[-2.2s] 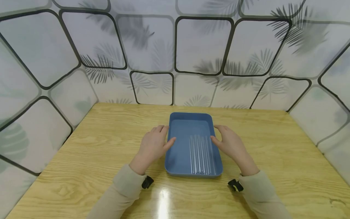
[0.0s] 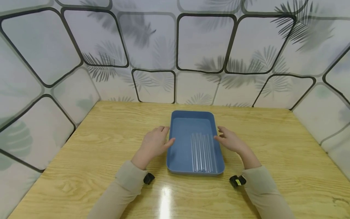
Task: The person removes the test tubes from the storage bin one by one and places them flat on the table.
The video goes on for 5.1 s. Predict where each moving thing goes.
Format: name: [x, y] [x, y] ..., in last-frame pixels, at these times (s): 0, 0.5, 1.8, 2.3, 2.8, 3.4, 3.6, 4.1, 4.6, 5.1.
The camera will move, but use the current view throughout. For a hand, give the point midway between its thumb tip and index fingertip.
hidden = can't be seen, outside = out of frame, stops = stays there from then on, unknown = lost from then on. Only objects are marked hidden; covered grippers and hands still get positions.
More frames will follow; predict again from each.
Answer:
left hand: [172, 134] [172, 134] [172, 133] [172, 133] [175, 134] [187, 141] [189, 142] [189, 142] [190, 143] [193, 145]
right hand: [216, 131] [216, 123] [216, 127] [216, 130] stops

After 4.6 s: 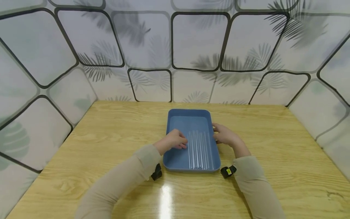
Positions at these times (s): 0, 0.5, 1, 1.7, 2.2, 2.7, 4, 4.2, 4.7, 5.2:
clear glass test tube: [191, 150] [191, 150] [191, 150] [192, 150] [192, 150] [192, 150] [183, 133] [181, 133] [172, 133] [163, 135]
left hand: [187, 141] [189, 143] [190, 145] [192, 147] [192, 147] [192, 146] [185, 127] [183, 127] [174, 127] [164, 129]

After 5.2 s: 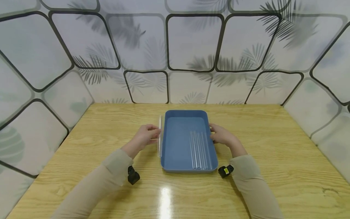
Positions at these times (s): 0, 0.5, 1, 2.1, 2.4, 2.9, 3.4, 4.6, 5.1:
left hand: [161, 130] [158, 132] [159, 134] [160, 138] [159, 139] [158, 137] stops

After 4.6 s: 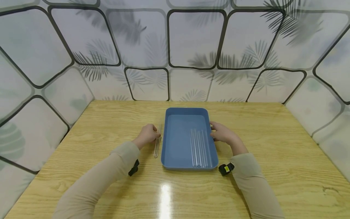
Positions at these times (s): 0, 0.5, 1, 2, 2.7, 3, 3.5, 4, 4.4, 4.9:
left hand: [158, 133] [158, 132] [158, 127] [164, 127] [178, 132] [182, 135] [185, 140] [189, 141] [190, 141] [192, 142]

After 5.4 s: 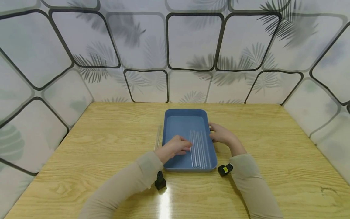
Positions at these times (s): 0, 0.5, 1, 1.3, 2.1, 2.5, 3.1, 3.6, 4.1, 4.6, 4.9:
clear glass test tube: [192, 149] [192, 149] [192, 149] [192, 149] [193, 149] [193, 149] [191, 145] [189, 140] [186, 135] [182, 133] [179, 133]
left hand: [191, 143] [192, 144] [193, 146] [194, 147] [192, 147] [192, 146] [192, 141] [190, 134] [187, 131] [183, 129] [180, 128]

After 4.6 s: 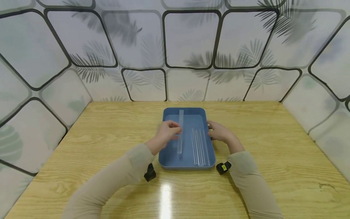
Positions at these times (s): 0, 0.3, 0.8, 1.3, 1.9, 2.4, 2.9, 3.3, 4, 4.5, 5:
clear glass test tube: [180, 132] [177, 132] [171, 131] [162, 131] [152, 132] [149, 135] [148, 138] stops
left hand: [181, 128] [178, 127] [173, 127] [162, 126] [152, 128] [149, 130] [148, 134] [149, 136] stops

